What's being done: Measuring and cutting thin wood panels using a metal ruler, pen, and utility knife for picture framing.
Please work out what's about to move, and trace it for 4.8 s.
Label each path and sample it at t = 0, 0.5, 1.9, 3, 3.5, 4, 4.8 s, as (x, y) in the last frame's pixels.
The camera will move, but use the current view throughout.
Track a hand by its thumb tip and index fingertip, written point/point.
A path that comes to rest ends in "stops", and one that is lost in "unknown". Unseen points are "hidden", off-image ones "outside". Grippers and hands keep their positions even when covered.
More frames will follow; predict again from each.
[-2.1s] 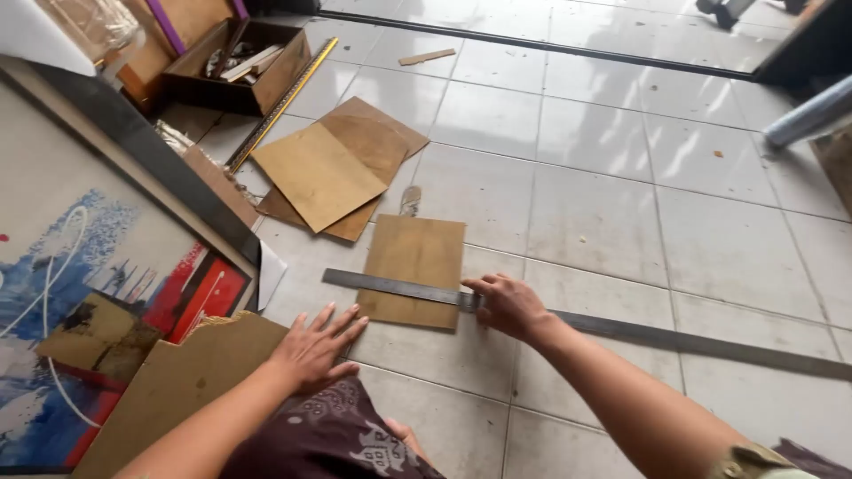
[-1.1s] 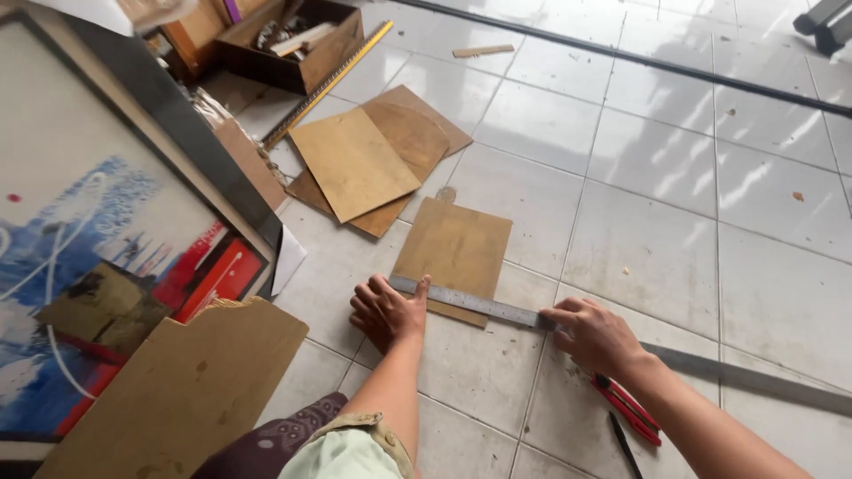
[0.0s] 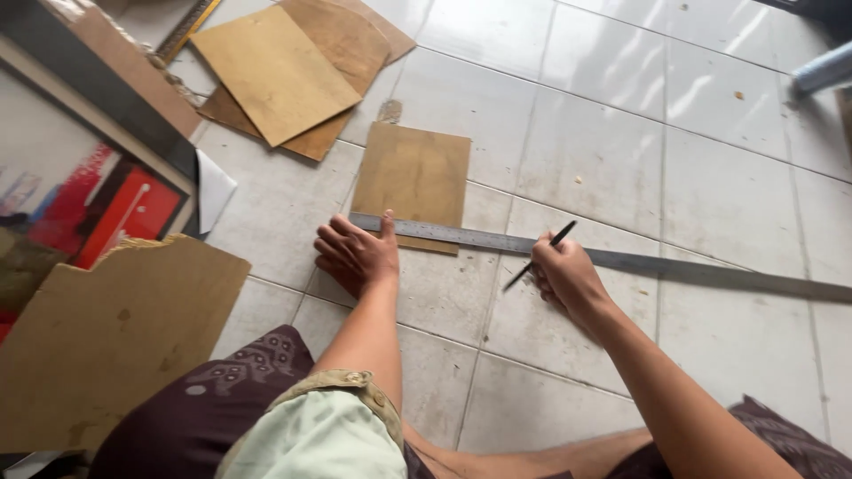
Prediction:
long metal ruler: (615, 261) (588, 253) (589, 252) (591, 255) (591, 255) (597, 256) (660, 268)
black pen: (539, 255) (488, 226) (492, 207) (490, 198) (490, 199) (522, 189) (556, 240)
left hand: (390, 219)/(348, 229) (386, 214)/(346, 228) (385, 213)/(350, 229) (386, 216)/(352, 231) (387, 216)/(353, 231) (388, 215)/(353, 230) (459, 262)/(429, 237)
right hand: (533, 246)/(536, 264) (474, 246)/(467, 227) (481, 204)/(473, 186) (472, 203)/(473, 218) (472, 203)/(473, 217) (498, 187)/(493, 194) (544, 259)/(545, 249)

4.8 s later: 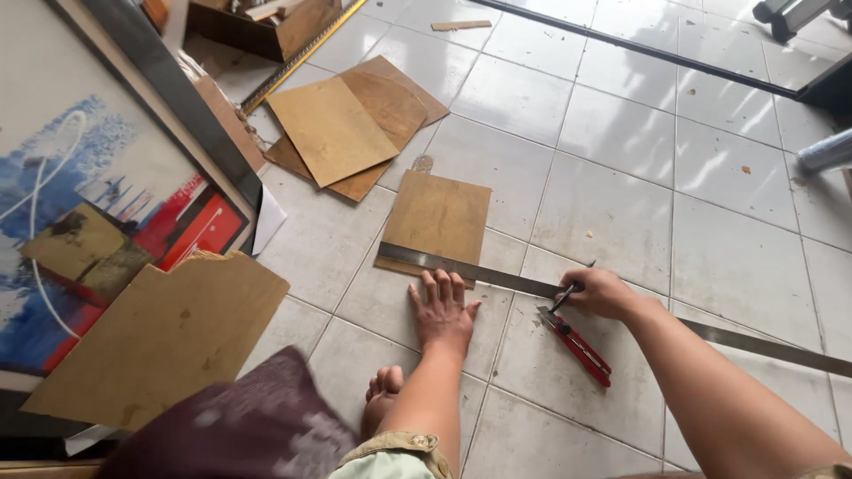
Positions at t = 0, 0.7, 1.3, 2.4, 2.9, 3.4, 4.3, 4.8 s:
long metal ruler: (672, 323) (622, 277) (586, 253) (608, 261) (586, 257) (580, 258) (582, 259) (588, 262)
small rectangular wood panel: (435, 226) (409, 269) (414, 295) stops
black pen: (571, 289) (562, 248) (541, 252) (564, 267) (520, 226) (499, 230) (497, 231) (598, 256)
left hand: (479, 303)/(452, 278) (428, 307)/(404, 272) (379, 246)/(341, 251) (395, 255)/(366, 258) (393, 253)/(364, 257) (392, 253)/(362, 257) (393, 254)/(363, 257) (454, 294)/(448, 274)
right hand: (560, 308)/(561, 298) (545, 252)/(550, 239) (523, 267)/(521, 252) (543, 269)/(548, 259) (502, 215)/(492, 211) (469, 221)/(471, 242) (468, 225)/(472, 245) (574, 265)/(577, 241)

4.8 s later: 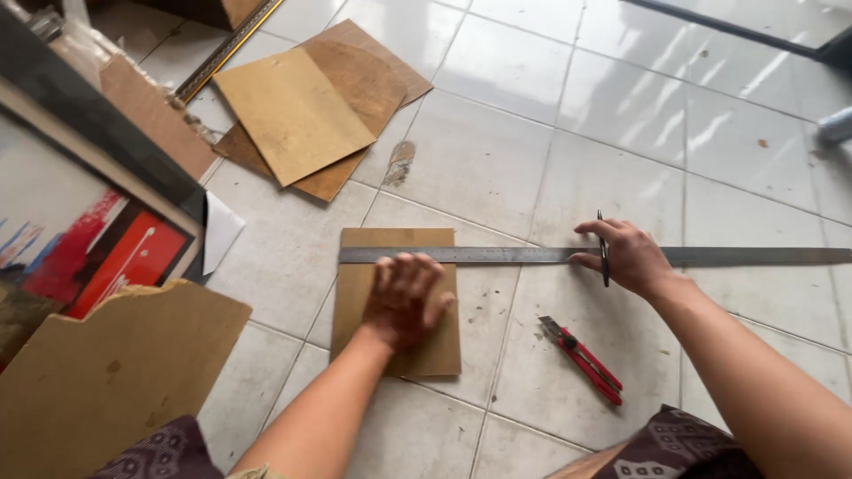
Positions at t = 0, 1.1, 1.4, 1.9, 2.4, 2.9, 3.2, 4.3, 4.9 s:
long metal ruler: (592, 255) (550, 21) (490, 31) (455, 187) (458, 175) (461, 197) (461, 197) (465, 190) (461, 189)
small rectangular wood panel: (397, 301) (397, 301) (397, 301) (395, 302) (410, 278) stops
black pen: (603, 249) outside (503, 212) (466, 330) (469, 337) (505, 338) (519, 350) (569, 349) (569, 349)
red utility knife: (583, 359) (583, 359) (583, 359) (583, 359) (583, 359) (421, 462) (432, 436) (483, 355) (490, 354)
left hand: (443, 300)/(436, 277) (548, 148)/(562, 143) (469, 88)/(481, 75) (424, 345)/(422, 305) (443, 325)/(440, 282) (441, 404)/(421, 368) (456, 416)/(414, 361) (467, 268)/(464, 231) (467, 269)/(461, 229)
right hand: (576, 259)/(580, 232) outside (479, 178)/(476, 178) (456, 292)/(450, 300) (471, 319)/(477, 293) (536, 340)/(517, 303) (508, 357)/(497, 357) (468, 382)/(485, 345) (471, 383)/(491, 349)

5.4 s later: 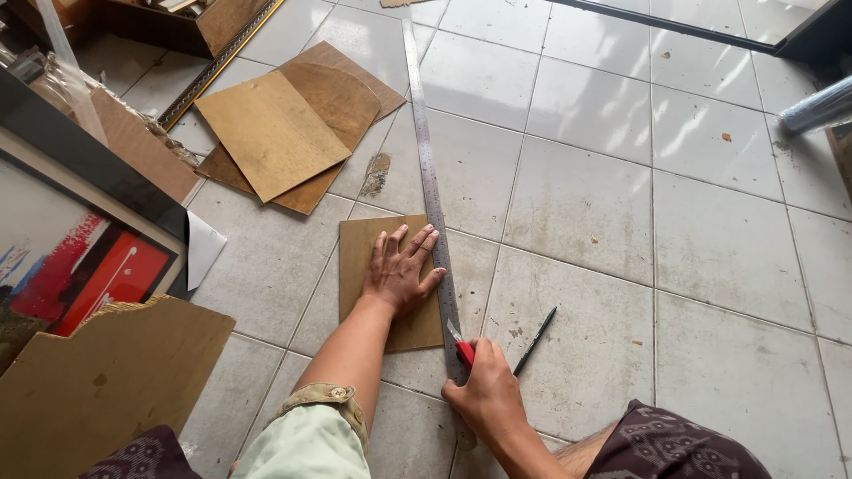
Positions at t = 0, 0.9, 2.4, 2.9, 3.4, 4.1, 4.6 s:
red utility knife: (465, 351) (463, 355) (462, 351) (483, 317) (461, 336) (461, 338) (505, 329)
left hand: (443, 271)/(435, 233) (446, 286)/(438, 230) (446, 312)/(436, 229) (451, 320)/(437, 234) (445, 315)/(436, 233) (447, 316)/(437, 232) (451, 325)/(439, 233)
right hand: (450, 382)/(467, 351) (449, 389)/(465, 352) (447, 386)/(465, 349) (476, 295)/(467, 298) (447, 365)/(461, 341) (451, 372)/(464, 356) (503, 312)/(487, 319)

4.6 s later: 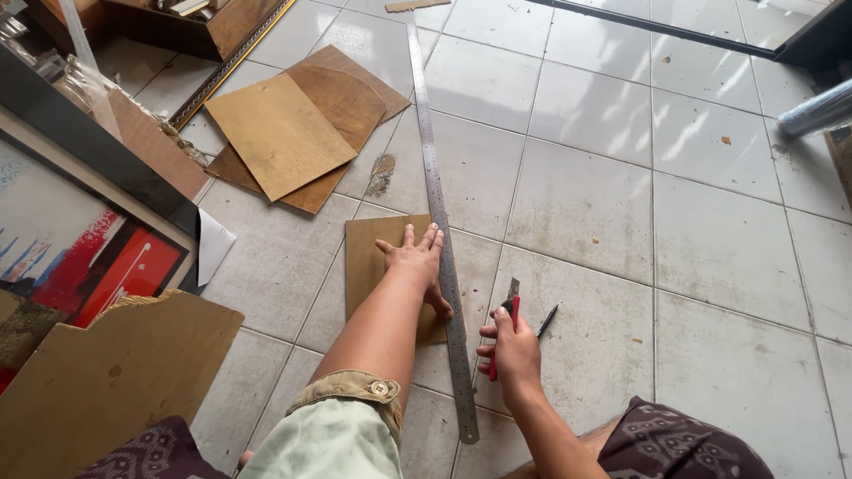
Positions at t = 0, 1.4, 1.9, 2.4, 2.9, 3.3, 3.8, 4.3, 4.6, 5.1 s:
red utility knife: (506, 326) (464, 242) (469, 280) (473, 336) (478, 383) (497, 279) (460, 237) (467, 301) (472, 358) (493, 329)
left hand: (452, 322)/(441, 233) (442, 294)/(450, 235) (444, 300)/(447, 238) (440, 293)/(445, 239) (453, 323)/(444, 235) (444, 308)/(444, 240) (439, 295)/(447, 239) (440, 304)/(444, 238) (438, 298)/(443, 238) (446, 317)/(440, 241)
right hand: (503, 309)/(488, 316) (455, 227)/(461, 249) (453, 273)/(467, 294) (462, 339)/(471, 359) (476, 386)/(482, 411) (490, 276)/(485, 294) (440, 227)/(455, 243) (461, 299)/(468, 322) (465, 358)/(472, 381) (492, 335)/(493, 359)

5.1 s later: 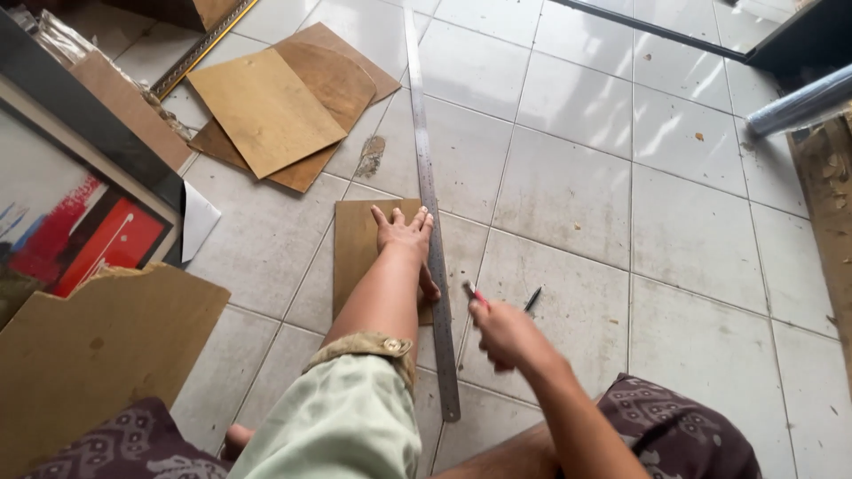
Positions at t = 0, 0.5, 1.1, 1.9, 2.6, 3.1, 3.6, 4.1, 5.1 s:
red utility knife: (481, 305) (457, 207) (459, 302) (483, 311) (452, 237) (459, 336) (468, 359) (471, 299) (557, 327)
left hand: (434, 294)/(430, 220) (434, 290)/(435, 223) (439, 296)/(430, 224) (442, 302)/(432, 218) (433, 288)/(435, 225) (440, 303)/(430, 226) (441, 305)/(432, 220) (425, 299)/(415, 234) (360, 303)/(316, 293)
right hand: (479, 310)/(479, 334) (452, 200)/(451, 221) (448, 305)/(454, 327) (476, 317)/(472, 344) (433, 235)/(445, 253) (453, 342)/(461, 364) (462, 366)/(465, 391) (446, 339)/(475, 321) (481, 310)/(475, 293)

